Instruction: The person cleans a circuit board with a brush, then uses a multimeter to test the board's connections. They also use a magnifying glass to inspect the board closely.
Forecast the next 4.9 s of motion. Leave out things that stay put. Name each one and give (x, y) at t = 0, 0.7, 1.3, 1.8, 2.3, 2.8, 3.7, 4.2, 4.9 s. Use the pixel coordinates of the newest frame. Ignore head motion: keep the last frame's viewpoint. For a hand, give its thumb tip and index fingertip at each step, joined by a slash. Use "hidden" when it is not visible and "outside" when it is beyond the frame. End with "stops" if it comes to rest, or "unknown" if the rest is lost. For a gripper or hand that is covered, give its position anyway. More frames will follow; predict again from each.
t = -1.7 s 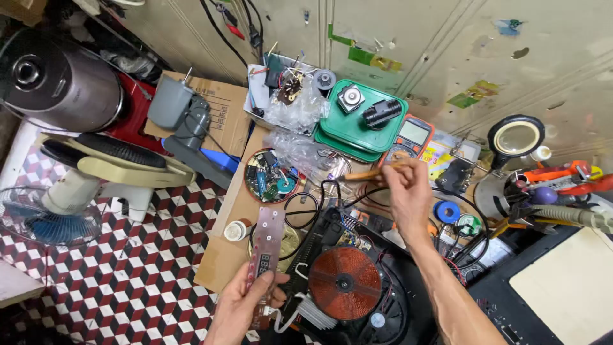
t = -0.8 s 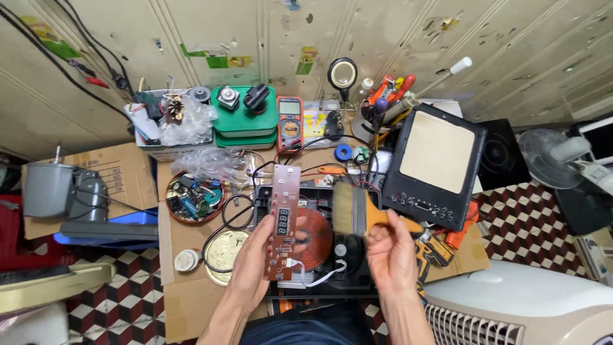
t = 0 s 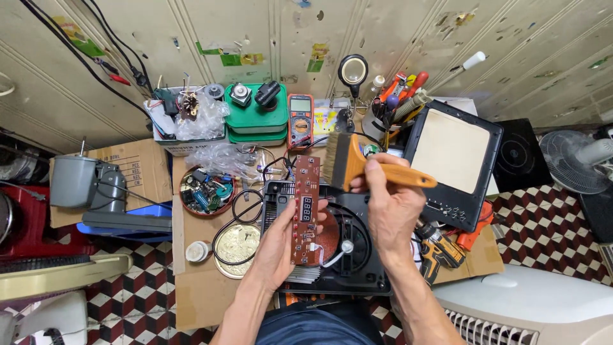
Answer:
narrow circuit board with digit display: (306, 211) (291, 189) (280, 207) (271, 175) (268, 185) (271, 191) stops
orange-handled paintbrush: (372, 169) (317, 232) (310, 151) (298, 193) (336, 230) (325, 199) (323, 204) (347, 216) (349, 209)
left hand: (291, 201)/(317, 200) (281, 196)/(307, 199) (265, 194)/(287, 190) (259, 180)/(283, 176) (252, 179)/(280, 172) (255, 182)/(283, 173) (256, 185)/(281, 176) (254, 184)/(278, 170) (253, 187)/(276, 173)
right hand: (372, 162)/(369, 159) (317, 226)/(315, 225) (308, 152)/(307, 153) (296, 185)/(293, 184) (333, 224)/(330, 223) (323, 191)/(320, 192) (319, 195)/(314, 200) (347, 209)/(344, 206) (341, 206)/(339, 202)

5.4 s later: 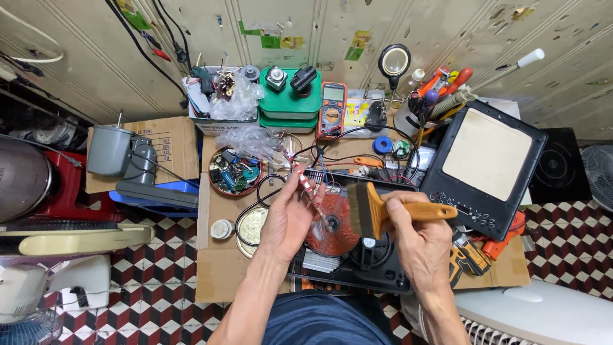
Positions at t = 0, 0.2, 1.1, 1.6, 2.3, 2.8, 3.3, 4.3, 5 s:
narrow circuit board with digit display: (306, 187) (301, 189) (305, 199) (306, 200) (312, 207) (315, 205) (313, 207) stops
orange-handled paintbrush: (393, 211) (390, 232) (368, 250) stops
left hand: (292, 176)/(302, 167) (298, 177)/(297, 174) (303, 186)/(302, 176) (302, 189)/(299, 174) (333, 225)/(325, 206) (328, 221)/(323, 201) (321, 216)/(323, 206) stops
right hand: (393, 203)/(387, 201) (396, 211)/(388, 214) (361, 217)/(355, 221) (356, 224)/(352, 225) (362, 224)/(359, 231) (361, 225)/(359, 229) stops

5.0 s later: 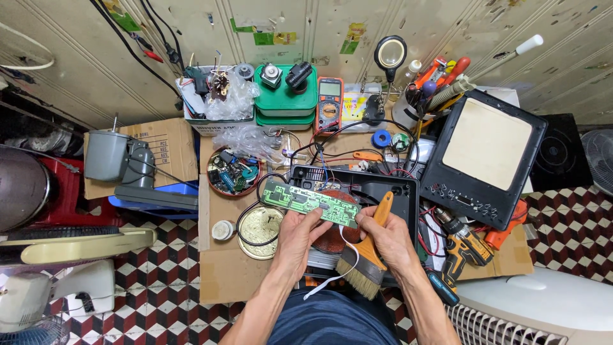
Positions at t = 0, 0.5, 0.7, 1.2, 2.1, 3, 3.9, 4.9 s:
narrow circuit board with digit display: (311, 203) (311, 189) (332, 209) (355, 197) (344, 199) stops
orange-handled paintbrush: (370, 247) (360, 254) (361, 243) (365, 229) (352, 237) stops
left hand: (319, 210)/(320, 202) (305, 189)/(311, 181) (321, 199)/(328, 190) (307, 230)/(306, 243) (323, 209)/(321, 200) stops
right hand: (360, 219)/(357, 220) (344, 230)/(342, 233) (358, 201)/(349, 209) (377, 192)/(370, 211) (365, 202)/(354, 214) (363, 202)/(356, 213) stops

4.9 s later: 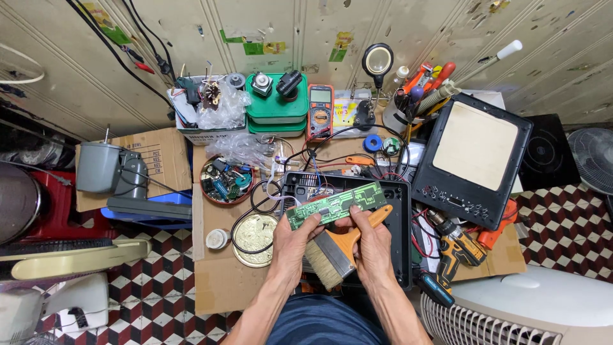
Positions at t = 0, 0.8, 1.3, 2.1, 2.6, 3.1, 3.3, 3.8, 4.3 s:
narrow circuit board with digit display: (337, 206) (336, 206) (337, 206) (321, 204) (324, 200) (324, 204) (328, 194) (327, 208) (319, 205)
orange-handled paintbrush: (344, 244) (343, 245) (344, 244) (372, 199) (381, 187) (368, 193) (346, 212) (419, 163) (386, 183)
left hand: (317, 215)/(315, 205) (317, 215)/(315, 205) (312, 213)/(315, 206) (285, 207)/(307, 198) (289, 207)/(310, 197) (289, 206)/(312, 197) (283, 205)/(305, 195) (281, 209)/(304, 203) (276, 209)/(295, 202)
right hand: (356, 208)/(352, 220) (355, 208)/(351, 220) (357, 208)/(352, 220) (384, 186)/(370, 191) (394, 177)/(383, 182) (373, 180)/(363, 188) (358, 194)/(349, 202) (406, 163)/(407, 169) (380, 186)/(381, 184)

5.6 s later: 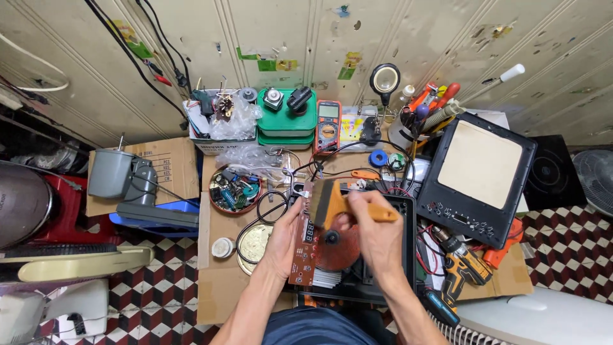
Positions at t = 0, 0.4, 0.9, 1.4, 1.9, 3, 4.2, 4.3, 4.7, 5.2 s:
narrow circuit board with digit display: (306, 237) (310, 241) (311, 233) (319, 231) (319, 247) (285, 267) (316, 230) (315, 230) (320, 231) (323, 235)
orange-handled paintbrush: (347, 206) (347, 208) (336, 261) (343, 292) (448, 256) (440, 208) stops
left hand: (301, 197)/(324, 201) (302, 205)/(324, 205) (307, 197)/(333, 197) (313, 197)/(336, 195) (313, 215)/(327, 217) (285, 262)/(282, 254) (314, 220)/(314, 217) (314, 218)/(314, 217) (305, 222)/(315, 216) (307, 225)/(323, 224)
right hand: (359, 192)/(350, 201) (352, 192)/(347, 207) (341, 228)/(344, 244) (347, 257)/(350, 279) (453, 249)/(448, 253) (330, 135)/(331, 131) (325, 133)/(332, 141) (325, 134)/(332, 139) (325, 136)/(329, 132) (324, 136)/(326, 131)

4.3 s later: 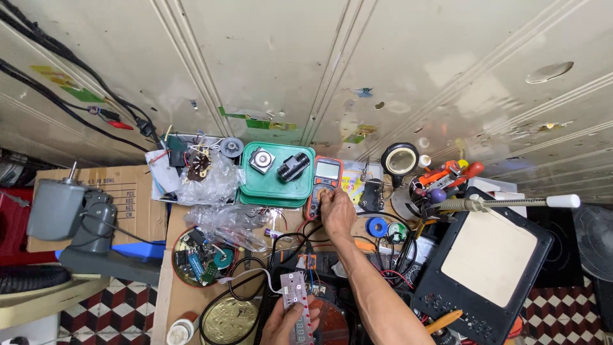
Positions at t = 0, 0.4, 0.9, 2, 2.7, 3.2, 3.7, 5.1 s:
narrow circuit board with digit display: (298, 314) (303, 319) (307, 321) (299, 318) (295, 320) (293, 324) (286, 328) (307, 344)
red and black multimeter test leads: (311, 242) (311, 242) (311, 242) (311, 242) (311, 242) (311, 242) (311, 242) (356, 255)
left hand: (298, 302)/(298, 292) (286, 308)/(300, 294) (289, 308)/(308, 302) (280, 310)/(299, 299) (276, 312)/(294, 302) (274, 316)/(292, 305) (267, 320)/(287, 310) (314, 318)/(320, 308)
right hand: (323, 193)/(331, 199) (323, 195)/(328, 191) (321, 199)/(324, 194) (325, 198)/(327, 193) (323, 194)/(330, 200) (325, 193)/(331, 199) (352, 199)/(350, 198) (367, 256)/(367, 260)

